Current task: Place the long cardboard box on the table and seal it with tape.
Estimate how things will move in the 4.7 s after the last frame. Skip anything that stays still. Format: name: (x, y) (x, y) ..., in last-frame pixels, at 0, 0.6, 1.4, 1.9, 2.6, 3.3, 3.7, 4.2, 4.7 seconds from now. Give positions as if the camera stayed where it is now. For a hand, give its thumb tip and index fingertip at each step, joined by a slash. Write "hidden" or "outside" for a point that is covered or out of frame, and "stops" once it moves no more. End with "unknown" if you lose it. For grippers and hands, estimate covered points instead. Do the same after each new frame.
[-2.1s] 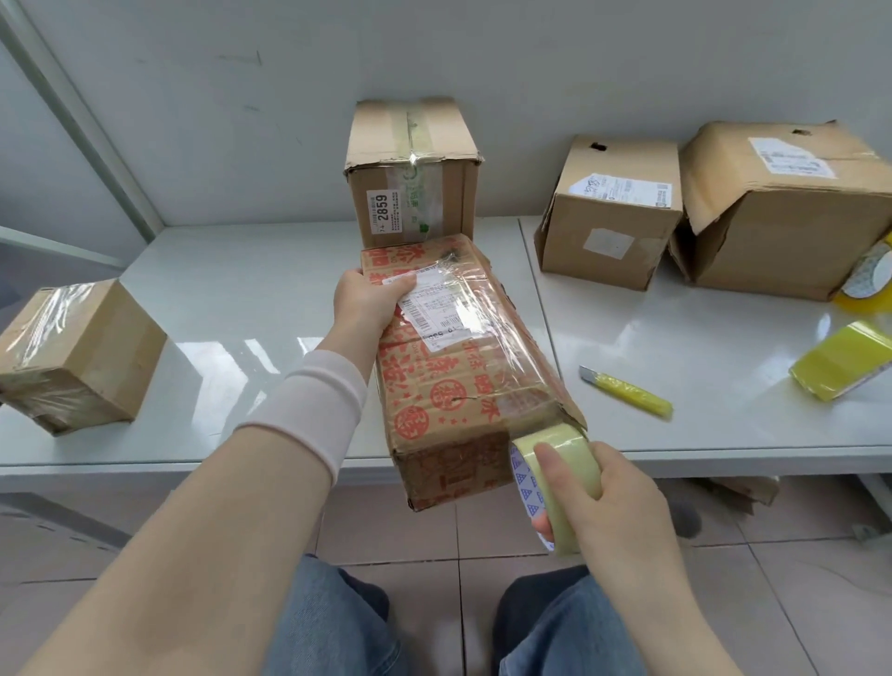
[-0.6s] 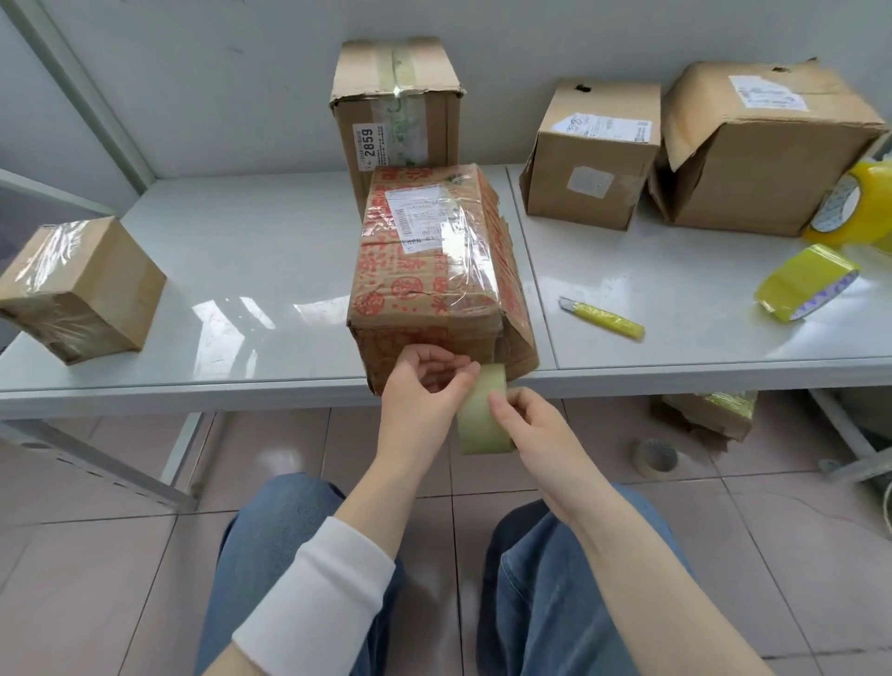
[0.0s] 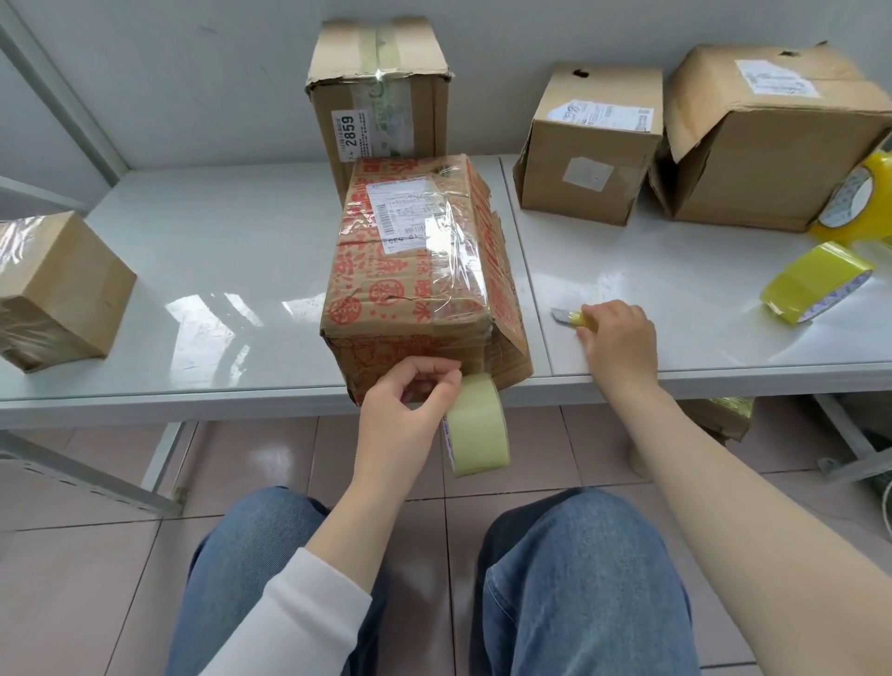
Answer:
long cardboard box with red print: (421, 276) (421, 276) (421, 276) (421, 276) (426, 280) (445, 259) (395, 270) (383, 286) (392, 277)
roll of clear packing tape: (475, 424) (473, 435) (472, 437) (458, 441) (300, 253) (340, 290) (244, 320) (320, 191) (272, 246)
yellow utility knife: (583, 321) (527, 357) (461, 355) (591, 363) (616, 332) stops
left hand: (455, 373)/(463, 370) (449, 364)/(459, 380) (446, 366)/(455, 390) (447, 369)/(454, 386) (268, 193)/(296, 203) (342, 268)/(357, 261) (229, 254)/(229, 269) (280, 117)/(276, 123) (331, 183)/(332, 217)
right hand: (582, 322)/(590, 306) (511, 343)/(506, 330) (470, 346)/(481, 349) (576, 361)/(576, 351) (488, 269)/(495, 283) (493, 203)/(489, 192) (387, 234)/(407, 193) (398, 191)/(381, 188) (372, 188)/(408, 171)

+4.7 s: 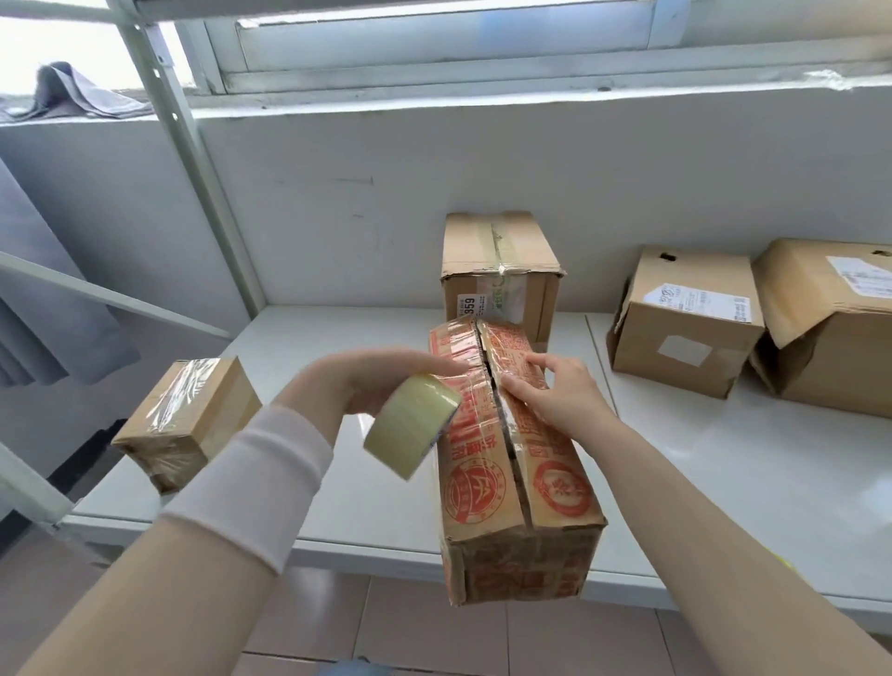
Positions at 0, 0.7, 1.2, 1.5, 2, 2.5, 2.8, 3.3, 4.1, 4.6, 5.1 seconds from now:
long cardboard box with red print: (513, 460) (516, 457) (512, 460) (514, 458) (510, 463) (514, 467) (519, 465) (513, 486) stops
roll of clear packing tape: (411, 424) (404, 416) (402, 424) (407, 414) (413, 414) (413, 420) (410, 424) (476, 392) (545, 471) (546, 437) (551, 464)
left hand: (471, 376)/(463, 399) (479, 377)/(422, 384) (483, 390)/(420, 396) (476, 365)/(425, 372) (488, 376)/(432, 385) (490, 394)/(435, 392) (467, 365)/(425, 389) (464, 307)/(443, 323) (486, 256)/(470, 276) (495, 174)/(479, 188) (482, 220)/(473, 228)
right hand: (498, 372)/(523, 351) (494, 376)/(542, 343) (482, 381)/(519, 364) (498, 389)/(550, 358) (495, 401)/(530, 365) (503, 420)/(550, 366) (505, 414)/(544, 364) (448, 434)/(461, 421) (547, 448)/(533, 467) (555, 472)/(550, 478) (570, 423)/(540, 439)

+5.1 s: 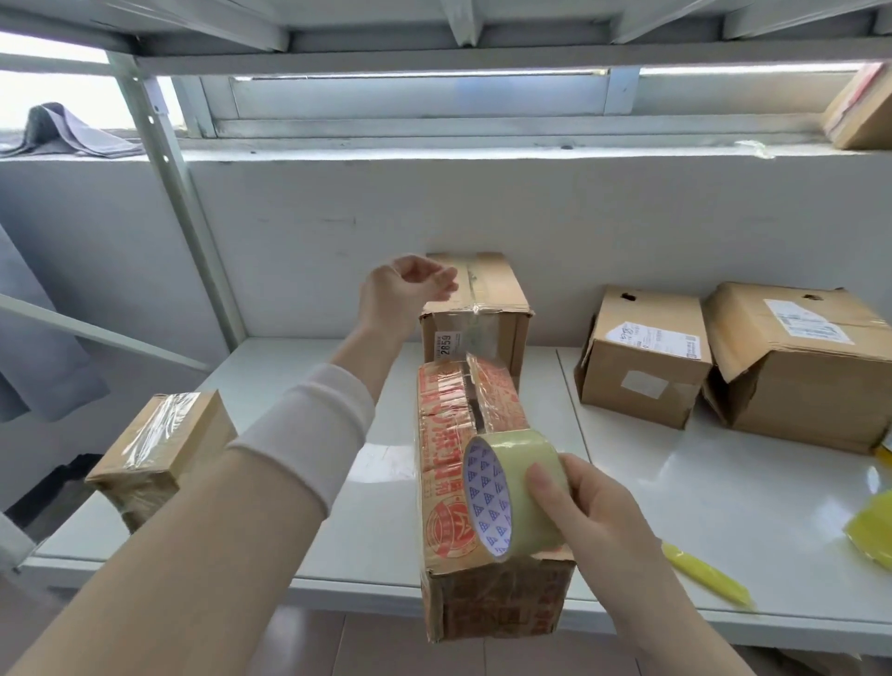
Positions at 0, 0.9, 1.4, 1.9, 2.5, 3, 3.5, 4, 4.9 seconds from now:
long cardboard box with red print: (485, 495) (487, 510) (486, 514) (487, 520) (477, 511) (493, 508) (490, 506) (487, 508) (473, 427)
roll of clear packing tape: (514, 493) (501, 455) (497, 454) (497, 454) (522, 501) (590, 644) outside outside (502, 345)
left hand: (456, 269)/(448, 276) (436, 362)/(430, 373) (430, 378)/(424, 393) (452, 362)/(454, 383) (458, 373)/(458, 373) (454, 373)/(458, 372) (463, 380)/(466, 355) (526, 505)/(535, 453) (434, 335)/(434, 350)
right hand: (530, 456)/(505, 471) (502, 421)/(484, 432) (496, 423)/(481, 429) (489, 443)/(482, 445) (495, 529)/(502, 509) (592, 584)/(561, 590) (545, 634)/(550, 657) (538, 622)/(538, 647) (500, 315)/(476, 319)

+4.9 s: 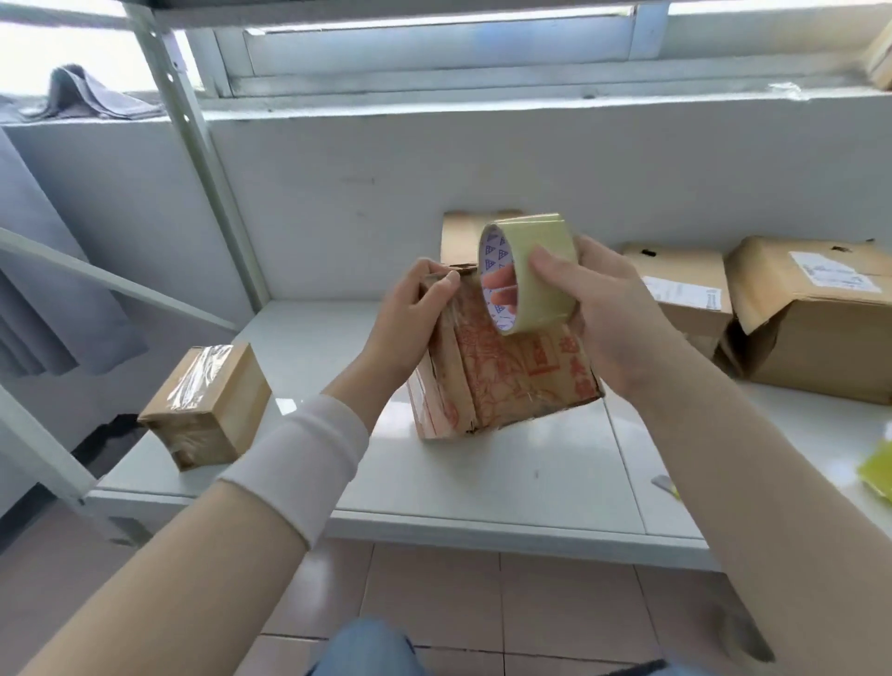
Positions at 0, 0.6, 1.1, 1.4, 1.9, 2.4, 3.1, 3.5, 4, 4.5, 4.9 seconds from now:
long cardboard box with red print: (499, 355) (500, 355) (510, 373) (508, 372) (504, 367) (506, 359) (521, 426) (515, 463) (512, 468) (503, 462) (505, 461)
roll of clear packing tape: (528, 273) (503, 199) (513, 213) (538, 233) (559, 349) (558, 381) (516, 288) (479, 324) (485, 348) (519, 418) (544, 436)
left hand: (459, 274)/(460, 288) (445, 235)/(461, 258) (465, 250)/(462, 263) (459, 255)/(457, 264) (457, 254)/(454, 263) (479, 316)/(452, 252) (464, 299)/(449, 319) (447, 354)/(437, 353) stops
right hand: (527, 243)/(503, 249) (500, 161)/(475, 213) (500, 184)/(499, 202) (548, 233)/(524, 231) (576, 299)/(534, 320) (565, 346)/(534, 356) (517, 219)/(502, 262) (481, 313)/(472, 327) (477, 348)/(475, 344) (526, 376)/(507, 386) (545, 418)/(535, 412)

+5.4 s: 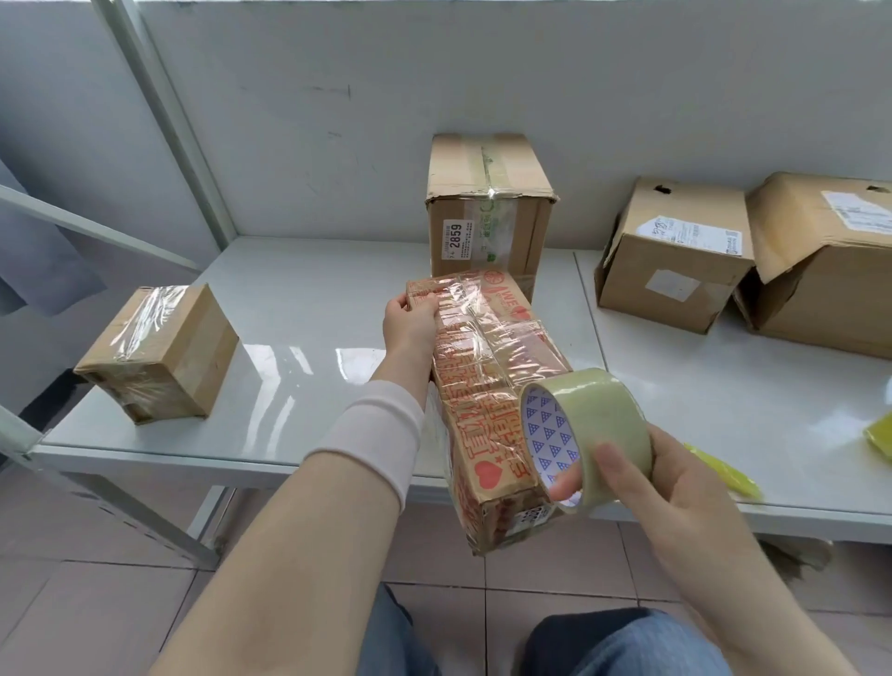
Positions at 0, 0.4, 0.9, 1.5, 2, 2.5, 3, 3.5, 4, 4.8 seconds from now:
long cardboard box with red print: (498, 404) (497, 403) (511, 371) (512, 371) (521, 380) stops
roll of clear packing tape: (585, 439) (590, 438) (563, 467) (572, 524) (551, 559) (545, 542) (549, 551) (546, 541) (550, 557) (558, 559)
yellow utility knife: (723, 473) (723, 473) (723, 473) (723, 473) (723, 473) (723, 473) (723, 473) (686, 450) (673, 458) (585, 495)
left hand: (434, 297)/(417, 296) (468, 338)/(443, 308) (475, 317)/(454, 286) (474, 317)/(453, 285) (486, 306)/(470, 276) (587, 386)/(554, 347) (547, 518)/(547, 501) (538, 514)/(551, 509) (535, 506)/(548, 511) (531, 508)/(535, 532)
right hand: (593, 431)/(562, 439) (607, 480)/(554, 456) (583, 454)/(553, 444) (577, 495)/(559, 502) (541, 501)/(539, 528) (554, 534)/(542, 541) (565, 560)/(572, 574) (689, 453)/(700, 438) (652, 461)/(661, 440) (587, 491)/(571, 484)

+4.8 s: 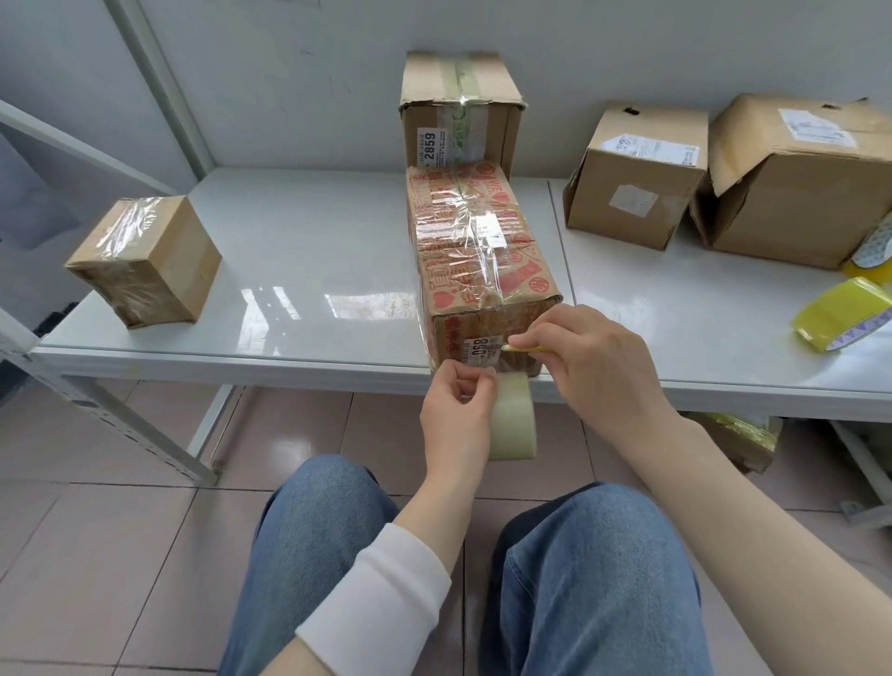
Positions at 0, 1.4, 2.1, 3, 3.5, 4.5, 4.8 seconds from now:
long cardboard box with red print: (478, 268) (478, 268) (478, 268) (478, 268) (476, 266) (376, 256) (306, 229)
roll of clear packing tape: (510, 415) (574, 414) (638, 317) (632, 321) stops
yellow utility knife: (530, 348) (594, 325) (644, 285) (676, 311) stops
left hand: (487, 370)/(488, 385) (576, 355)/(577, 365) (650, 298)/(631, 268) (576, 300)/(559, 288) (491, 340)/(483, 276) (319, 330)/(332, 293) (204, 246)/(282, 258)
right hand: (530, 344)/(519, 342) (569, 331)/(577, 308) (660, 274)/(653, 287) (607, 284)/(601, 280) (491, 325)/(513, 256) (427, 283)/(434, 248) (348, 242)/(360, 201)

